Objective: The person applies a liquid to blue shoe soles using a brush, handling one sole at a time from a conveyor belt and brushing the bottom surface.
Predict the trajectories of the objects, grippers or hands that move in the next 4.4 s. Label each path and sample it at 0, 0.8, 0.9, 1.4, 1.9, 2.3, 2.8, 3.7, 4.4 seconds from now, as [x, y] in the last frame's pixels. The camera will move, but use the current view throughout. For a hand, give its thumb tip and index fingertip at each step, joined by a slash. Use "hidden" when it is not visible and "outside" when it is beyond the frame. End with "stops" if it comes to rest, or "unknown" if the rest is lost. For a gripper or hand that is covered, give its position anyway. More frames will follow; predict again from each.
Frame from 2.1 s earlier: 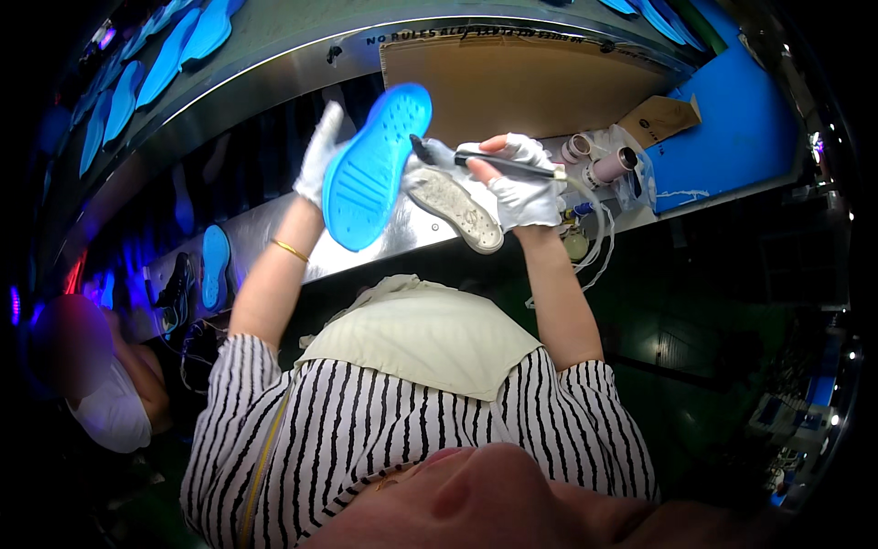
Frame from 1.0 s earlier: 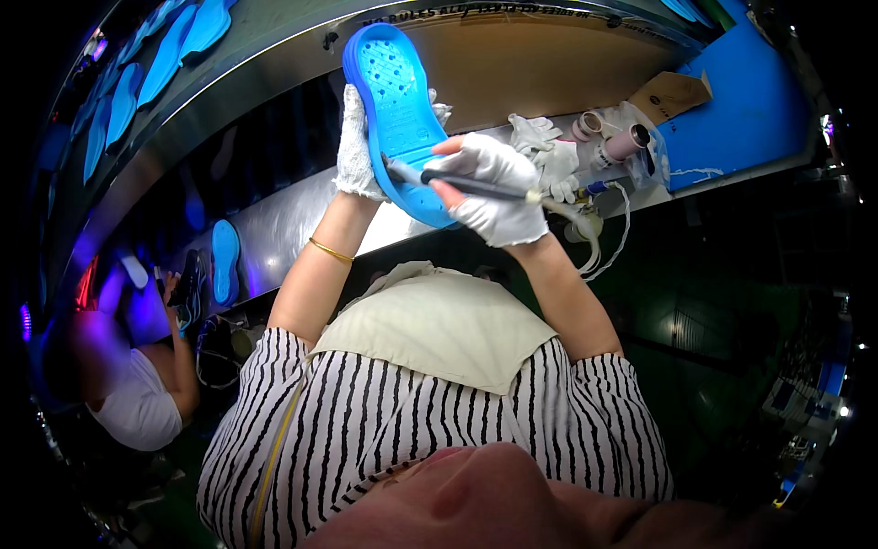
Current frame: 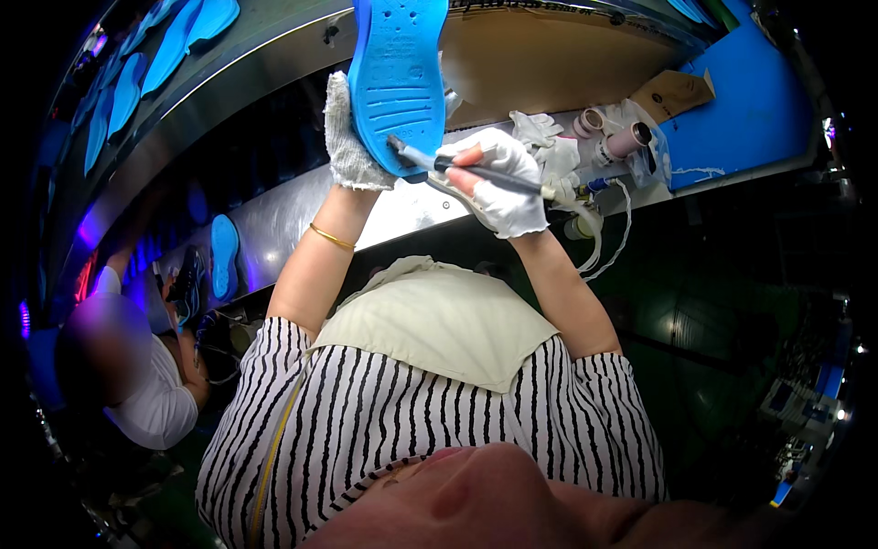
black-handled brush with hose: [469, 170] [462, 174] [456, 176] [505, 161] [478, 194] [481, 180] [557, 91] [548, 134] [506, 138]
blue shoe sole: [398, 71] [445, 89] [450, 101] [460, 138] [438, 90] [444, 101] [463, 115] outside outside
blue shoe sole: [214, 18] [214, 18] [214, 18] [214, 18] [214, 18] [214, 18] [214, 18] [214, 18] [194, 16]
left hand: [327, 76]/[415, 47] [384, 57]/[431, 73] [407, 64]/[429, 86] [440, 85]/[449, 110] [386, 75]/[458, 78] [396, 89]/[462, 90] [413, 96]/[473, 102] outside [179, 36]/[174, 25]
right hand: [451, 174]/[461, 162] [444, 188]/[445, 177] [441, 193]/[441, 181] [489, 184]/[487, 173] [452, 201]/[454, 191] [449, 184]/[454, 173] [527, 87]/[534, 81] [532, 138]/[539, 128] [490, 145]/[493, 132]

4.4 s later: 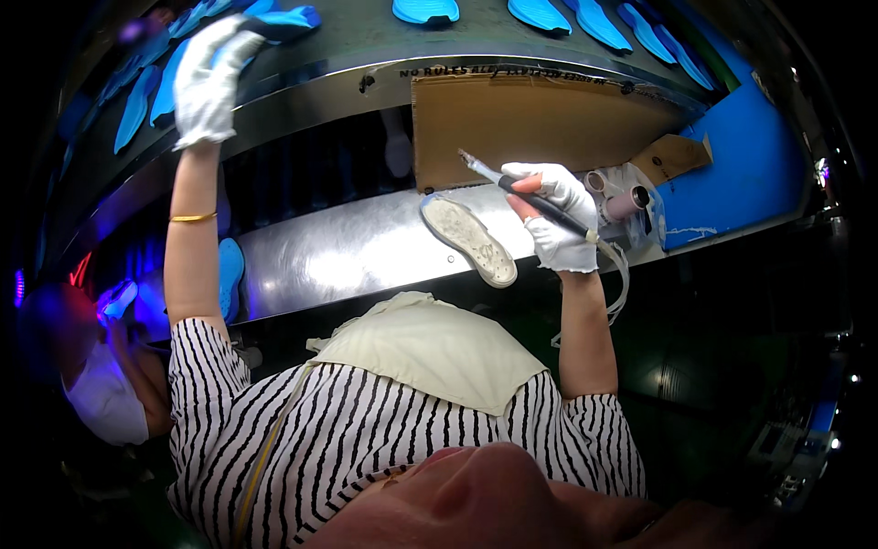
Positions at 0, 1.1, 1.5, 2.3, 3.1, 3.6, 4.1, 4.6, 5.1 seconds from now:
black-handled brush with hose: [527, 195] [516, 199] [482, 232] [473, 253] [502, 237] [489, 238] [501, 238] [529, 213] [522, 214]
blue shoe sole: [272, 25] [456, 221] [443, 225] [413, 170] [439, 144] [469, 168] [455, 172] [418, 207] [464, 216]
left hand: [251, 39]/[246, 27] [405, 147]/[457, 150] [403, 138]/[469, 153] [350, 151]/[453, 144] [359, 138]/[478, 114] [483, 127]/[477, 138] [480, 122]/[478, 136] [399, 151]/[447, 167] [424, 161]/[471, 172]
right hand: [511, 200]/[517, 188] [485, 193]/[503, 183] [468, 229]/[479, 222] [456, 255]/[466, 242] [486, 249]/[488, 236] [474, 254]/[474, 247] [492, 251]/[491, 243] [514, 207]/[526, 197] [496, 208]/[508, 195]

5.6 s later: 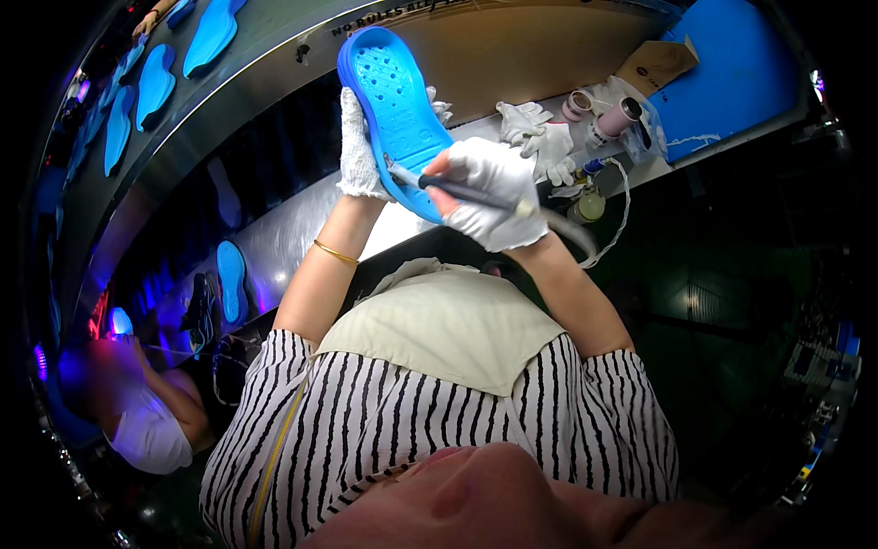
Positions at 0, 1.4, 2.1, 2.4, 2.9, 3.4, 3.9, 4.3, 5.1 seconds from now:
black-handled brush with hose: [458, 189] [467, 175] [459, 167] [472, 150] [482, 158] [450, 187] [513, 114] [525, 102] [557, 88]
blue shoe sole: [399, 121] [398, 77] [460, 103] [462, 118] [452, 98] [436, 95] [440, 112] [447, 108] outside
left hand: [345, 93]/[415, 81] [329, 67]/[423, 49] [418, 67]/[430, 89] [435, 83]/[442, 100] [404, 69]/[448, 91] [390, 90]/[450, 89] [390, 101]/[445, 102] [397, 91]/[455, 99] outside
right hand: [435, 188]/[439, 168] [450, 188]/[457, 176] [447, 186]/[444, 179] [461, 174]/[456, 163] [462, 168]/[466, 154] [436, 175]/[440, 166] [481, 109]/[487, 101] [508, 108]/[508, 101] [537, 94]/[548, 77]

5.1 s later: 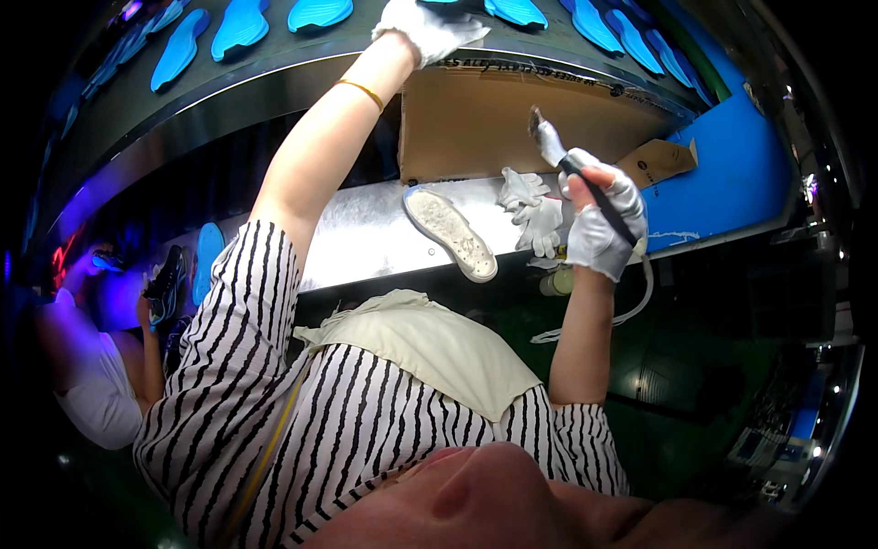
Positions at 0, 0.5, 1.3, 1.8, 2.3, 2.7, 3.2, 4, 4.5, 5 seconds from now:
black-handled brush with hose: [586, 181] [550, 235] [554, 283] [545, 273] [575, 310] [552, 267] [513, 240] [500, 226] [446, 231] [481, 233]
blue shoe sole: [450, 4] outside outside outside outside outside outside outside outside outside
left hand: [478, 0]/outside [375, 188]/[368, 183] [316, 151]/[315, 141] [310, 145]/[312, 130] [383, 139]/[382, 126] [344, 189]/[337, 189] [343, 19]/outside [336, 11]/outside [346, 1]/outside [344, 4]/outside
right hand: [568, 181]/[582, 171] [541, 238]/[551, 226] [544, 282]/[556, 272] [536, 273]/[547, 261] [565, 310]/[579, 301] [541, 267]/[551, 257] [501, 243]/[510, 233] [486, 231]/[497, 218] [439, 240]/[449, 222] [469, 238]/[479, 224]

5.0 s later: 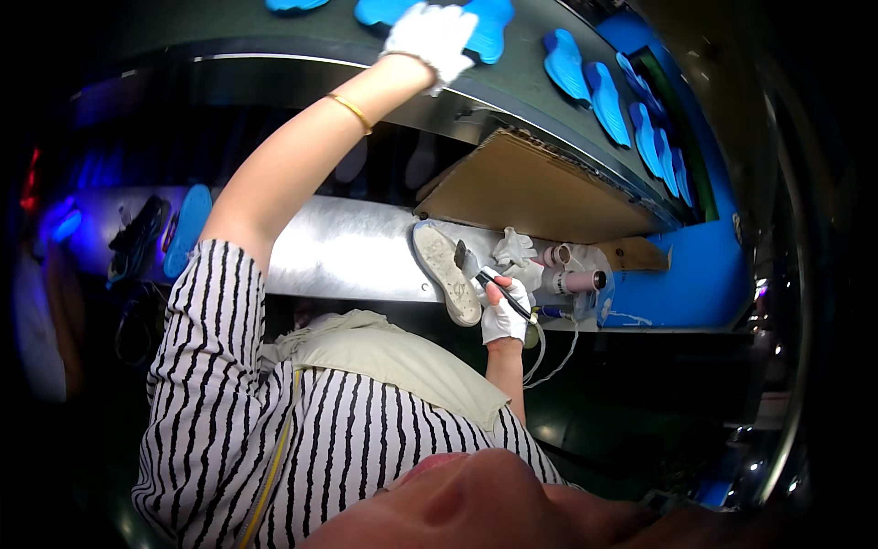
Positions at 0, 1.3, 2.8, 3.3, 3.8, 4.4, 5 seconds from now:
black-handled brush with hose: [495, 285] [506, 250] [472, 314] [486, 304] [476, 303] [485, 288] [499, 288]
blue shoe sole: [384, 11] [424, 262] [430, 266] [426, 233] [415, 173] [486, 215] [466, 227]
left hand: [468, 54]/[475, 15] [401, 176]/[460, 199] [424, 182]/[466, 210] [394, 203]/[461, 224] [348, 167]/[475, 163] [480, 190]/[502, 196] [512, 203]/[479, 193]
right hand: [486, 286]/[496, 277] [494, 247]/[512, 238] [457, 304]/[473, 298] [464, 308]/[473, 301] [466, 304]/[475, 293] [469, 303]/[475, 294] [473, 297]/[477, 292]

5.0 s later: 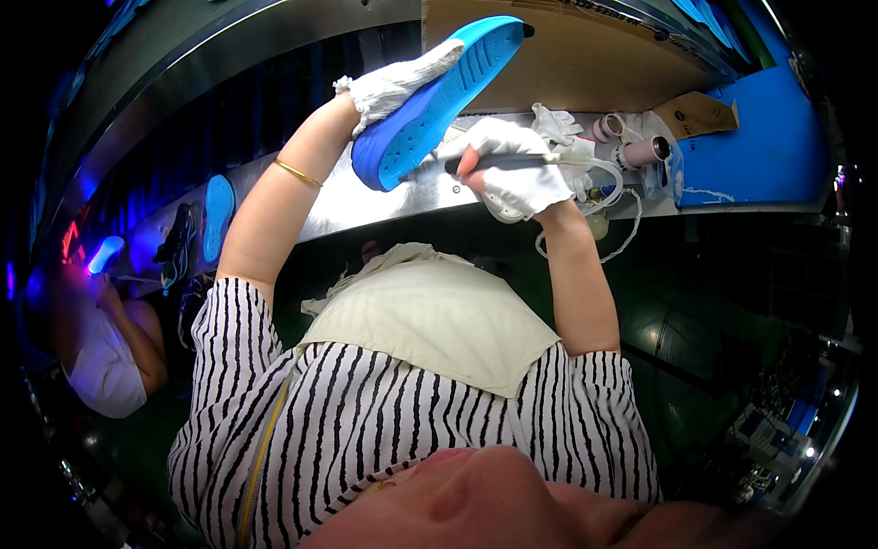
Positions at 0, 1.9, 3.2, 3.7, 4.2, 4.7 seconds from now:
black-handled brush with hose: [494, 162] [478, 204] [511, 174] [498, 164] [488, 162] [506, 162]
blue shoe sole: [436, 104] [430, 104] [450, 72] [469, 63] [477, 60] [499, 115]
left hand: [464, 55]/[454, 66] [381, 56]/[459, 60] [377, 43]/[480, 44] [404, 23]/[487, 49] [419, 25]/[481, 49] [487, 71]/[490, 102]
right hand: [466, 181]/[464, 173] [461, 188]/[470, 173] [481, 186]/[492, 175] [479, 175]/[487, 166] [477, 178]/[477, 165] [496, 179]/[493, 170]

